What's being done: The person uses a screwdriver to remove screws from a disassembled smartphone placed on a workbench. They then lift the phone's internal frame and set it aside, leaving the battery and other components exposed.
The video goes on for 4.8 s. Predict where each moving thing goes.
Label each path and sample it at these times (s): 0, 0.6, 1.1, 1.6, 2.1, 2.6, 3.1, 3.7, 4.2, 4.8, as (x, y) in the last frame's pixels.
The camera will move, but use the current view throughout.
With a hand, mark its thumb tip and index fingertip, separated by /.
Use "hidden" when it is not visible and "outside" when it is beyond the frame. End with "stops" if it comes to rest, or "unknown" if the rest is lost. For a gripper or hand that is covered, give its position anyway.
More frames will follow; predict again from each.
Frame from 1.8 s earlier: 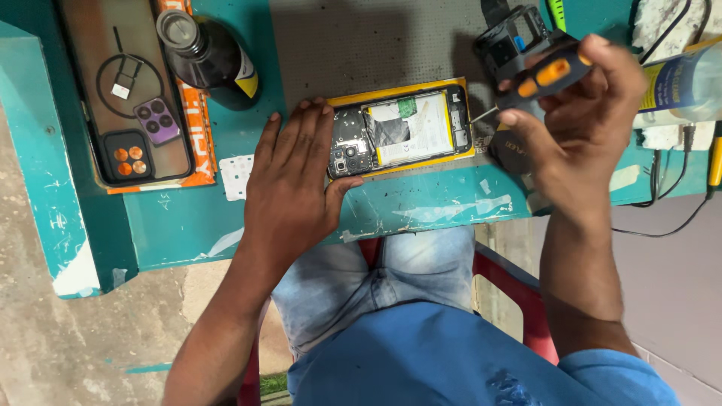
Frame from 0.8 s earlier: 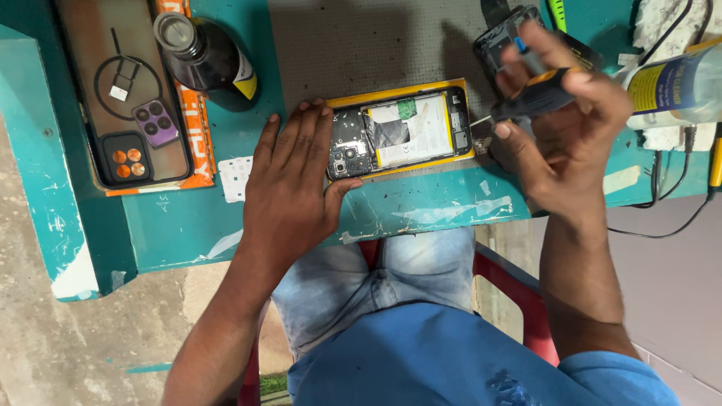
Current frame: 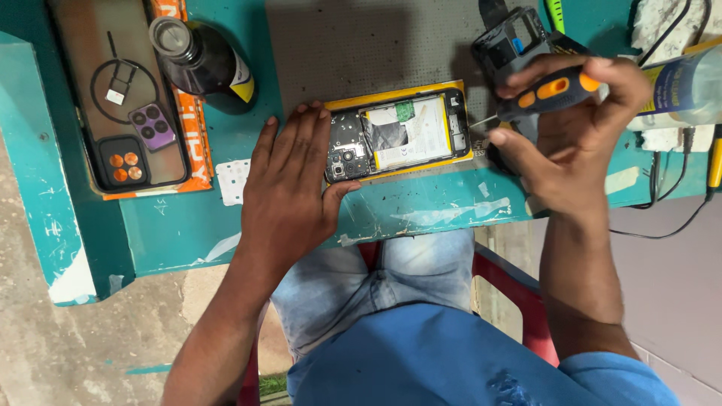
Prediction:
black and orange screwdriver: (541, 97) (563, 81) (552, 80) (536, 86) (531, 84) (531, 85) (538, 83) (533, 76) (545, 71) (545, 67)
right hand: (489, 128)/(593, 71) (510, 107)/(629, 53) (500, 107)/(614, 57) (483, 115)/(582, 68) (512, 96)/(575, 61) (494, 104)/(570, 63) (486, 105)/(576, 57) (497, 106)/(587, 33) (495, 106)/(602, 49) (495, 115)/(591, 39)

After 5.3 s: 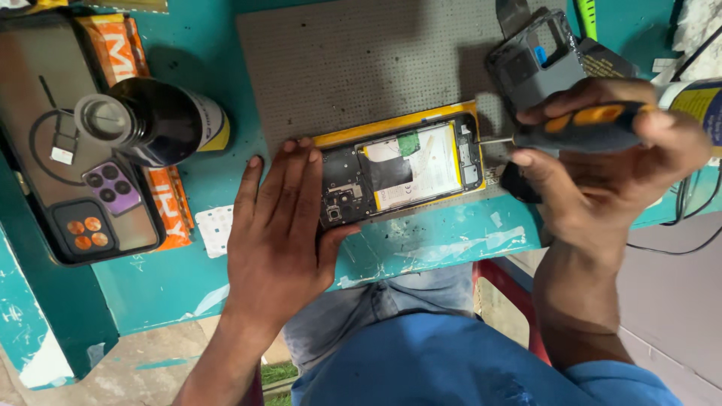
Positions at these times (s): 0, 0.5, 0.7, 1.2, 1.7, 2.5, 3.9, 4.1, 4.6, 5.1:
black and orange screwdriver: (570, 130) (574, 125) (570, 127) (575, 129) (563, 129) (573, 122) (576, 124) (565, 118) stops
right hand: (515, 158)/(644, 124) (516, 156)/(651, 109) (518, 145)/(645, 109) (504, 168)/(657, 113) (516, 150)/(639, 108) (516, 149)/(651, 108) (510, 163)/(646, 105) (518, 140)/(642, 90) (505, 161)/(643, 102) (503, 158)/(647, 112)

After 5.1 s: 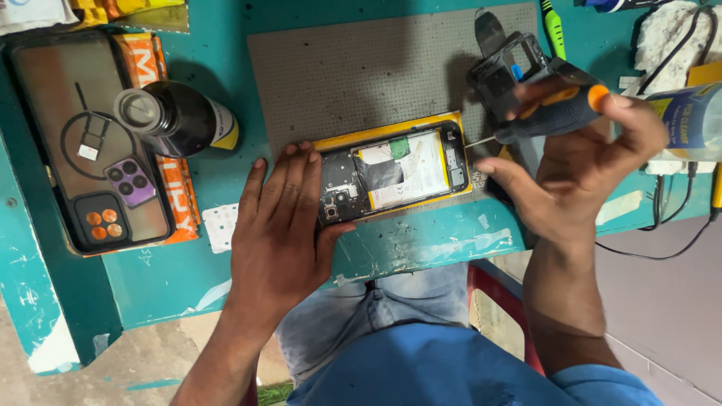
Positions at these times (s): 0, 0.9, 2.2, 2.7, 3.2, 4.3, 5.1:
black and orange screwdriver: (541, 117) (542, 130) (556, 111) (547, 115) (527, 115) (523, 135) (549, 106)
right hand: (489, 159)/(605, 112) (480, 161)/(597, 122) (508, 130)/(623, 108) (498, 132)/(617, 106) (483, 131)/(599, 95) (486, 152)/(546, 125) (490, 140)/(607, 75)

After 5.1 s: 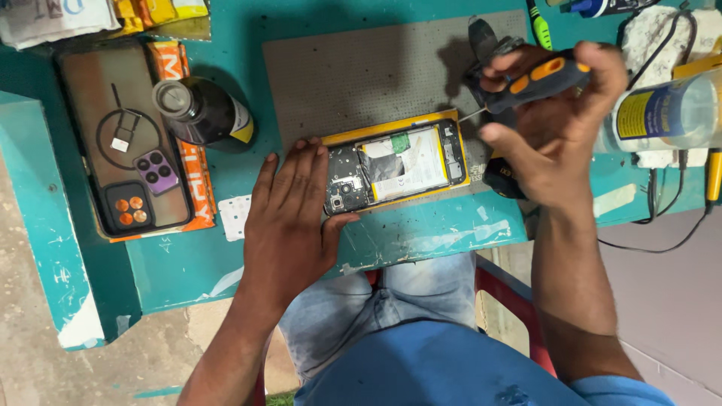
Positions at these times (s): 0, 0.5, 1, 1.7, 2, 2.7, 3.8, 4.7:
black and orange screwdriver: (528, 87) (521, 86) (510, 90) (510, 104) (508, 97) (508, 87) (509, 95) (501, 89)
right hand: (479, 125)/(575, 53) (485, 112)/(573, 55) (479, 119)/(573, 50) (488, 126)/(579, 56) (490, 115)/(575, 52) (489, 120)/(582, 42) (479, 132)/(574, 61) (478, 111)/(569, 54)

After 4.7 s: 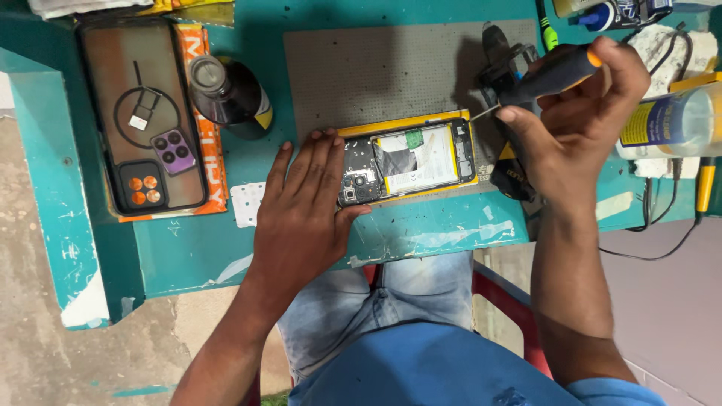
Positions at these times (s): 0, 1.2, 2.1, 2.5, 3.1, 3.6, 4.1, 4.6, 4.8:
black and orange screwdriver: (541, 82) (513, 156) (508, 124) stops
opened smartphone with exposed battery: (405, 162) (416, 166) (434, 132) (432, 47) (427, 53) (436, 54) (431, 53) (429, 56) (430, 47)
left hand: (374, 204)/(337, 140) (376, 210)/(343, 141) (387, 183)/(362, 111) (370, 92)/(354, 15) (346, 80)/(336, 25) (353, 95)/(360, 40) (342, 90)/(356, 49) (350, 91)/(359, 41) (342, 89)/(353, 39)
right hand: (500, 110)/(601, 54) (504, 148)/(514, 119) (517, 126)/(508, 123) (502, 39)/(502, 39) (500, 39)/(497, 35) (512, 31)/(510, 24) (505, 38)/(506, 29) (502, 34)/(499, 27) (507, 34)/(507, 26)

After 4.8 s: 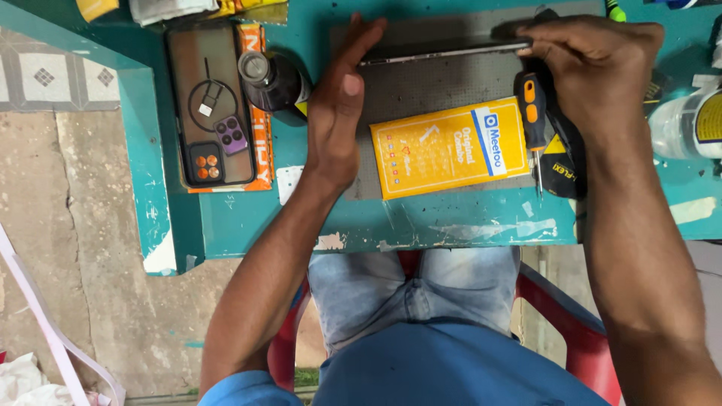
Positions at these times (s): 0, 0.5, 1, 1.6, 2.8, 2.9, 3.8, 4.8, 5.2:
opened smartphone with exposed battery: (446, 51) (448, 54) (446, 56) (442, 49) (433, 28) (434, 28) (435, 31) (441, 32) (447, 36)
left hand: (353, 89)/(374, 43) (355, 86)/(374, 34) (355, 84)/(376, 41) (364, 83)/(378, 43) (362, 52)/(351, 15) (362, 52)/(353, 15) (365, 45)/(361, 9) (366, 38)/(367, 20) (365, 40)/(369, 24)
right hand: (534, 37)/(533, 29) (533, 36)/(531, 26) (538, 39)/(528, 27) (526, 36)/(519, 23) (494, 30)/(505, 25) (494, 31)/(502, 26) (495, 50)/(503, 29) (497, 45)/(515, 44) (511, 48)/(519, 46)

